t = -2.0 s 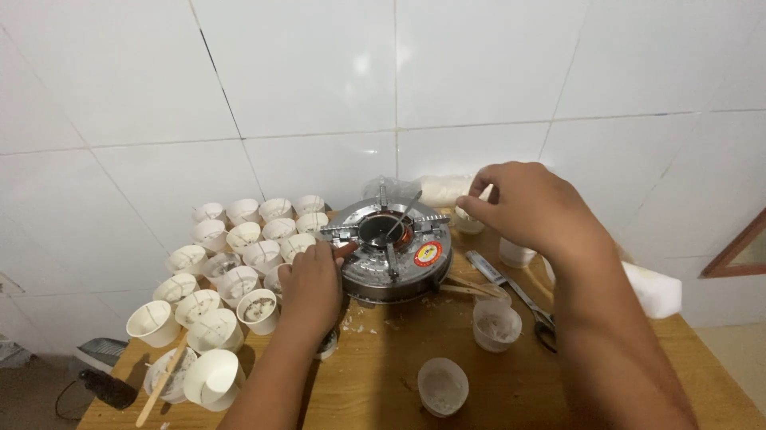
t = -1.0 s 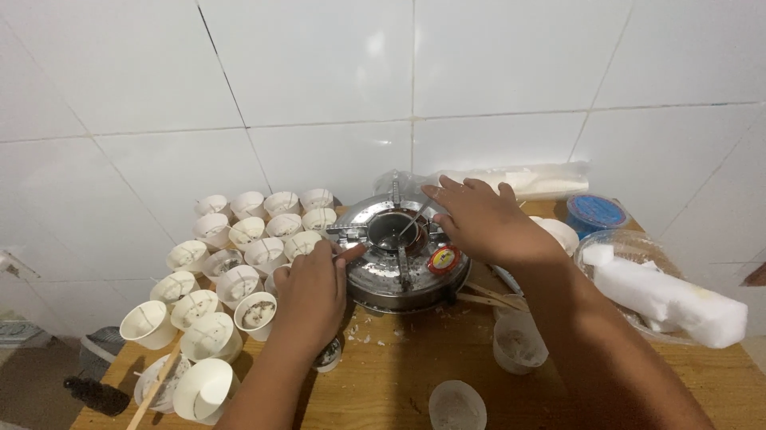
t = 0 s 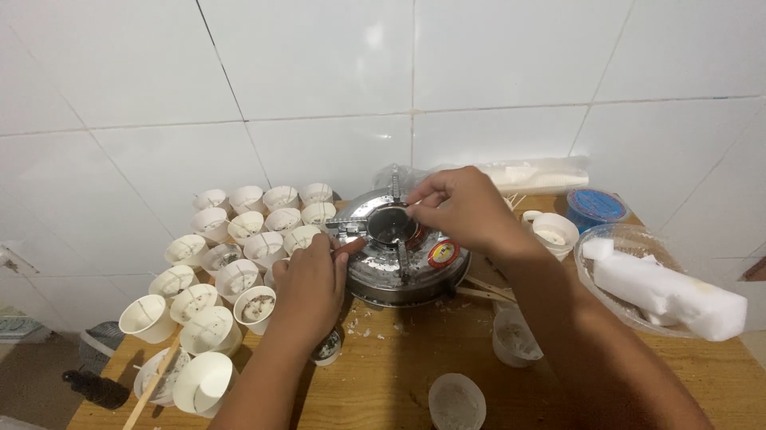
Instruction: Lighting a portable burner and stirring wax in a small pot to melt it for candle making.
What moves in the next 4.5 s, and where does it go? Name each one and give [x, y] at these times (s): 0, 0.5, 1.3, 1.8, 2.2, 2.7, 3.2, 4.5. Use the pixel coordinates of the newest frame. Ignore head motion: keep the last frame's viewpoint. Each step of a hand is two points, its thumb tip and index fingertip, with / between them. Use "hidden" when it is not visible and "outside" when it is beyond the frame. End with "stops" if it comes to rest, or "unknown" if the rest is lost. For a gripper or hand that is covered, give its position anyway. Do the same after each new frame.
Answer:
right hand: [416, 213]/[409, 209] [422, 200]/[417, 196] [399, 212]/[410, 211] [404, 216]/[416, 223] [412, 202]/[426, 206] [404, 208]/[412, 210] [407, 212]/[427, 223] [416, 202]/[431, 210]

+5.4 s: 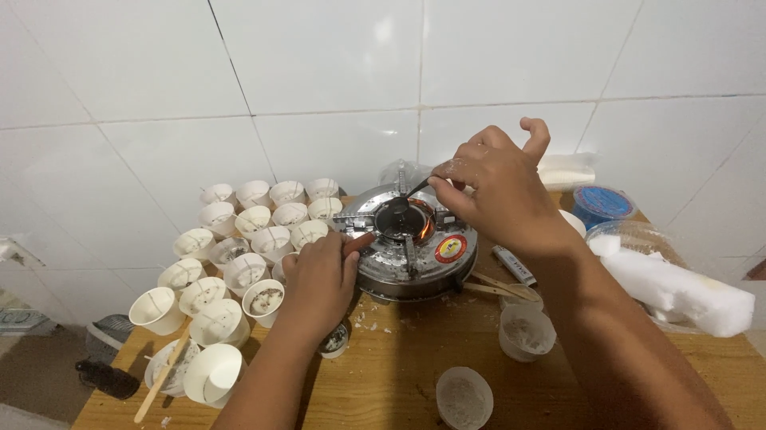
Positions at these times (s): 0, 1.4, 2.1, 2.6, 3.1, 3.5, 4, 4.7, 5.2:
small metal spoon: [419, 188] [431, 196] [436, 199] [441, 204] [437, 209] [434, 200] [434, 205] [430, 194] [424, 196]
left hand: [353, 253]/[348, 248] [356, 246]/[351, 244] [354, 244]/[353, 239] [359, 245]/[359, 232] stops
right hand: [436, 177]/[443, 184] [451, 184]/[450, 182] [452, 189]/[455, 190] [461, 193]/[464, 203] [454, 198]/[463, 218] [445, 196]/[459, 208] [445, 202]/[454, 215] [445, 185]/[453, 194] [429, 193]/[438, 198]

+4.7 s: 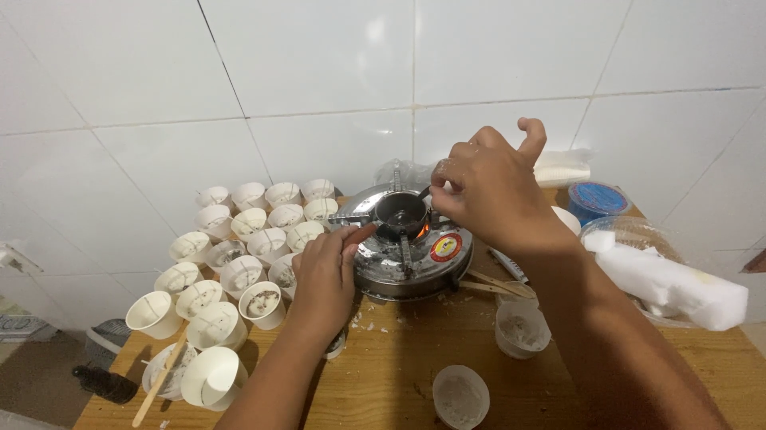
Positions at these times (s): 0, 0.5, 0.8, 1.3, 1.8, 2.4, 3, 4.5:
small metal spoon: [424, 193] [417, 196] [417, 193] [423, 196] [427, 191] [416, 189] [421, 188] [434, 180]
right hand: [438, 184]/[446, 193] [423, 193]/[432, 197] [426, 187]/[434, 187] [429, 187]/[440, 192] [434, 181]/[447, 184] [427, 178]/[433, 181] [430, 179]/[438, 183] [463, 160]/[463, 169]

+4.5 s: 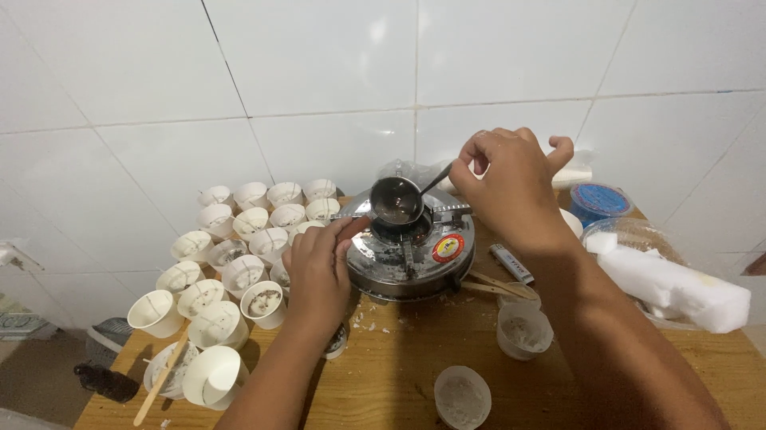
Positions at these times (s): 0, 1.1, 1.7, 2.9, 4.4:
small metal spoon: [436, 180] [435, 177] [429, 174] [418, 186] [430, 192]
right hand: [465, 160]/[466, 170] [479, 163]/[477, 173] [451, 156]/[452, 163] [435, 166]/[435, 174] [453, 166]/[453, 175]

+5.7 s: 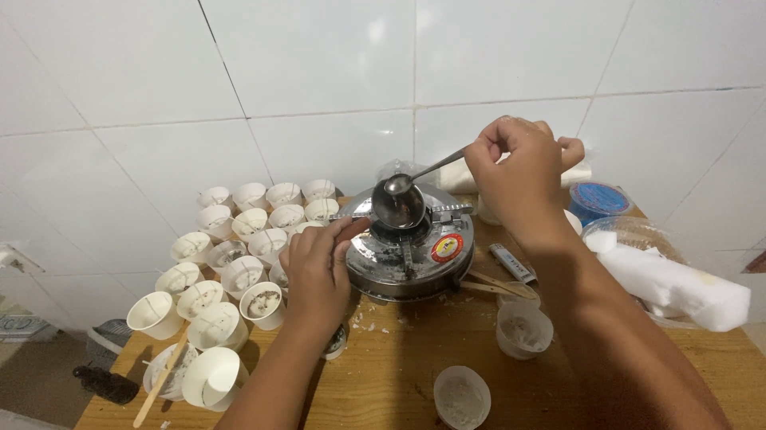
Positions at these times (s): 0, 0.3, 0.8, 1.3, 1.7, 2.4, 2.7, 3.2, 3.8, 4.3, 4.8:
small metal spoon: [433, 167] [434, 170] [429, 197] [428, 194] [433, 179] [428, 184] [424, 187] [430, 196] [413, 186] [407, 177] [404, 191]
right hand: [486, 148]/[480, 162] [465, 148]/[464, 158] [461, 171]/[459, 185] [466, 168]/[465, 187] [480, 160]/[475, 171] [448, 161]/[446, 167] [436, 171]/[438, 175] [461, 175]/[462, 190] [441, 167]/[439, 176] [421, 169]/[424, 173] [412, 185]/[416, 185]

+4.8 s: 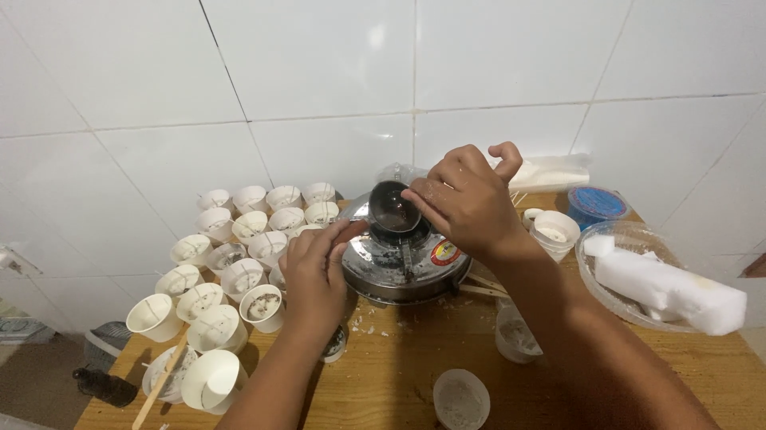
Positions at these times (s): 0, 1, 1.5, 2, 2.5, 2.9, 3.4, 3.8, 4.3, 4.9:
small metal spoon: [405, 195] [421, 196] [421, 177] [411, 185] [416, 190] [426, 196] [419, 200] [428, 176] [425, 177] [421, 197]
right hand: [412, 189]/[416, 189] [447, 180]/[442, 198] [443, 157]/[446, 172] [425, 175]/[432, 181] [425, 176]/[432, 184] [440, 176]/[449, 196] [447, 175]/[444, 194] [452, 148]/[449, 171] [443, 162]/[449, 178] [432, 175]/[441, 193]

